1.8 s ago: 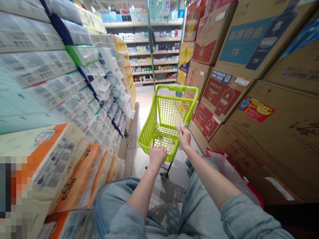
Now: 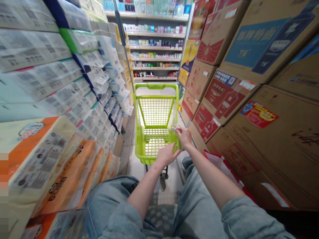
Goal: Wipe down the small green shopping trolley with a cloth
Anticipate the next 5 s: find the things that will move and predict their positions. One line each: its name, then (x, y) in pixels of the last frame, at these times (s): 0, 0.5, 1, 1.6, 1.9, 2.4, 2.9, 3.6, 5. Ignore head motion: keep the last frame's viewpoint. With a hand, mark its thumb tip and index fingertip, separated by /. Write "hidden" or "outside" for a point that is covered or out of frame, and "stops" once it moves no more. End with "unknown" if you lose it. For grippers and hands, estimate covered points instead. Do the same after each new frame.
greyish-white patterned cloth: (175, 129) (173, 126) (173, 133) (173, 129) (173, 122) (174, 127) (173, 128) (172, 128) (174, 138)
left hand: (180, 151)/(175, 144) (177, 154)/(174, 140) (172, 154)/(170, 140) (172, 155)/(171, 142) (173, 155)/(172, 142) (173, 155)/(171, 142) (173, 154)/(171, 141) (172, 154)/(170, 141) (172, 154)/(170, 138)
right hand: (176, 130)/(174, 130) (173, 124)/(173, 124) (171, 125)/(171, 125) (172, 124)/(171, 125) (173, 120)/(172, 121) (173, 123)/(172, 123) (173, 124)/(171, 123) (172, 124)/(171, 124) (172, 131)/(171, 131)

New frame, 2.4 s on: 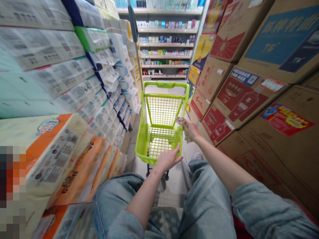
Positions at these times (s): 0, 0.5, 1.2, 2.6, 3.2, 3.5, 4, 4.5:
greyish-white patterned cloth: (184, 128) (182, 129) (182, 129) (184, 140) (188, 131) stops
right hand: (183, 124)/(181, 124) (182, 124)/(180, 124) (182, 125)/(180, 125) (182, 133)/(181, 132) (182, 121)/(182, 122) stops

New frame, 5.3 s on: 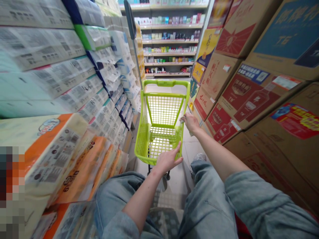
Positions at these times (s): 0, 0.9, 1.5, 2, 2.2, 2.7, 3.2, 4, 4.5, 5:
greyish-white patterned cloth: (185, 122) (190, 147) (190, 136) (190, 129) (189, 132) (191, 130) (191, 133) (190, 126) (192, 140) (192, 133)
right hand: (182, 118)/(182, 119) (188, 134)/(184, 134) (188, 126)/(187, 125) (182, 119)/(181, 119) (182, 120)/(180, 121) (185, 120)/(183, 121) (185, 127)/(184, 128) (186, 119)/(185, 121) (184, 130)/(184, 132) (185, 122)/(184, 124)

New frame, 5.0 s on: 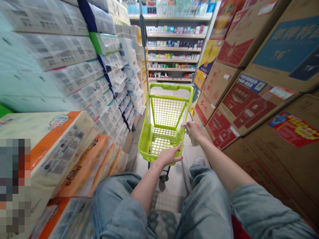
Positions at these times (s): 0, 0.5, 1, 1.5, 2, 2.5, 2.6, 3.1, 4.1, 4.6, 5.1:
greyish-white patterned cloth: (191, 136) (186, 146) (185, 137) (189, 133) (183, 152) (187, 141) (185, 145) (188, 158) (190, 163) (179, 170) (183, 165)
left hand: (182, 158)/(182, 142) (176, 149)/(176, 136) (169, 149)/(175, 134) (170, 151)/(175, 136) (176, 149)/(173, 136) (174, 156)/(163, 158) (176, 155)/(165, 157) (168, 149)/(162, 153) (174, 148)/(167, 153) (170, 150)/(167, 150) (175, 150)/(169, 153)
right hand: (185, 126)/(184, 127) (179, 133)/(178, 135) (181, 126)/(179, 127) (184, 122)/(182, 123) (178, 140)/(174, 140) (184, 128)/(180, 127) (183, 133)/(179, 131) (186, 145)/(182, 143) (195, 152)/(192, 149) (182, 161)/(178, 160) (187, 154)/(185, 151)

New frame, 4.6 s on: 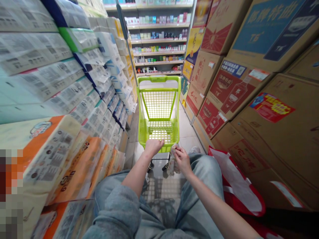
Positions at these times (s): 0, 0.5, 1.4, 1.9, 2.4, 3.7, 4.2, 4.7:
greyish-white patterned cloth: (173, 160) (176, 155) (175, 153) (175, 152) (173, 152) (167, 153) (172, 152) (174, 152)
right hand: (175, 151)/(171, 151) (179, 144)/(177, 142) unknown

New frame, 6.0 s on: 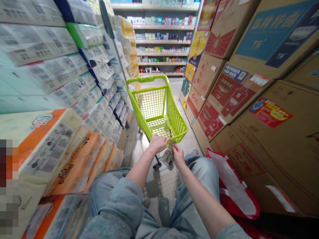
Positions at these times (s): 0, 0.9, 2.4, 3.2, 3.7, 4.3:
greyish-white patterned cloth: (168, 154) (174, 160) (176, 140) (180, 143) (180, 144) (180, 147)
left hand: (169, 139)/(164, 142) (167, 140)/(164, 141) (167, 140)/(164, 142) (171, 140)/(171, 141) stops
right hand: (172, 146)/(170, 142) (176, 152)/(173, 146) (176, 137)/(173, 133) (180, 139)/(177, 137) (185, 137)/(180, 134) (186, 139)/(183, 142)

